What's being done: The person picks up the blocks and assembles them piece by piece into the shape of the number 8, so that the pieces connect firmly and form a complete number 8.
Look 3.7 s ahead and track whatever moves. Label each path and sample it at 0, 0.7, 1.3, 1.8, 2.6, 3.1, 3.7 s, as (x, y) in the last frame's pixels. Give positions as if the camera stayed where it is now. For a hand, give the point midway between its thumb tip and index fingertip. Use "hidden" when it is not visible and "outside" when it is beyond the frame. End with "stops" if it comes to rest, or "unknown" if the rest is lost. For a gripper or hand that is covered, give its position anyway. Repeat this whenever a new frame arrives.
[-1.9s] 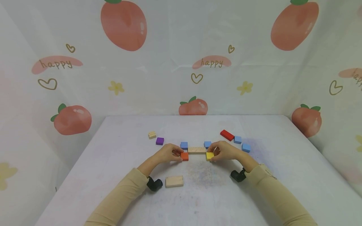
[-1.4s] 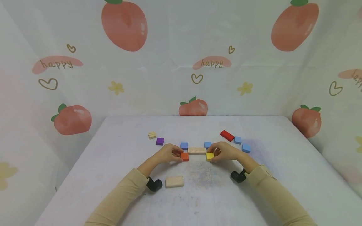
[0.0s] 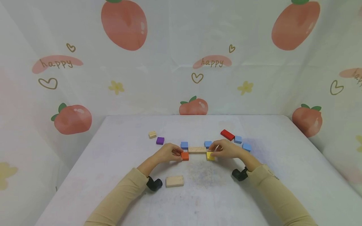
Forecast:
right hand: (209, 155) (210, 145) (209, 146) (210, 146) (210, 146) (218, 144) (235, 144)

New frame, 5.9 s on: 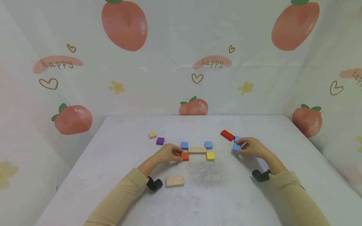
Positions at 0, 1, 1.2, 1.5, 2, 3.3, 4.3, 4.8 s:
blue square block: (237, 148) (224, 153) (222, 155) (219, 159) (216, 163) (212, 167) stops
right hand: (236, 150) (222, 156) (220, 158) (217, 161) (214, 165) (210, 169) (213, 168) (213, 167)

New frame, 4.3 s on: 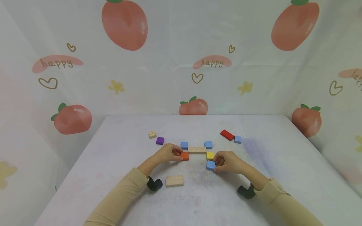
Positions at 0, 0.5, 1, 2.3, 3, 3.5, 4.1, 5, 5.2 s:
purple square block: (160, 141) (160, 141) (160, 141) (160, 141) (160, 141) (160, 140) (160, 140) (170, 147) (172, 149)

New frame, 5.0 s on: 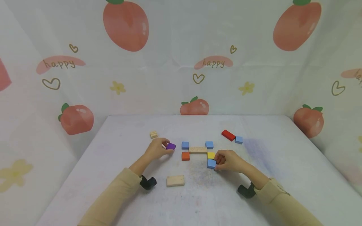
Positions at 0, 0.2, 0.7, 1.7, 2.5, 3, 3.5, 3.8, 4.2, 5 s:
purple square block: (171, 147) (173, 149) (179, 155) (188, 164) stops
left hand: (170, 148) (172, 150) (178, 157) (187, 166) (186, 167) (187, 167) (184, 168) stops

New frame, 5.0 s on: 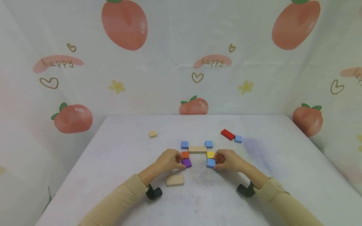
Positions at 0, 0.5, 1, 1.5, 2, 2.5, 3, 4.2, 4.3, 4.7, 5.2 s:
wide plain wooden block: (175, 180) (175, 180) (175, 180) (175, 180) (175, 180) (175, 180) (176, 180) (186, 178) (188, 178) (188, 178) (191, 173)
right hand: (213, 166) (213, 166) (213, 164) (203, 169) (184, 181) (180, 181) (181, 182) (191, 179) (192, 179) (194, 180) (197, 175)

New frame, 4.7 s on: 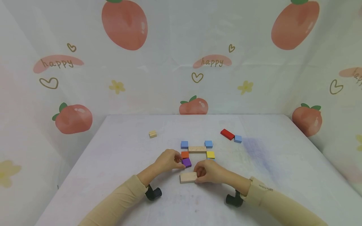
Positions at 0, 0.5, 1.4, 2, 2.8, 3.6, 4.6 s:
wide plain wooden block: (188, 178) (191, 173) (198, 169) stops
right hand: (193, 179) (197, 174) (204, 171) (204, 171) (203, 171) (203, 169) (213, 165)

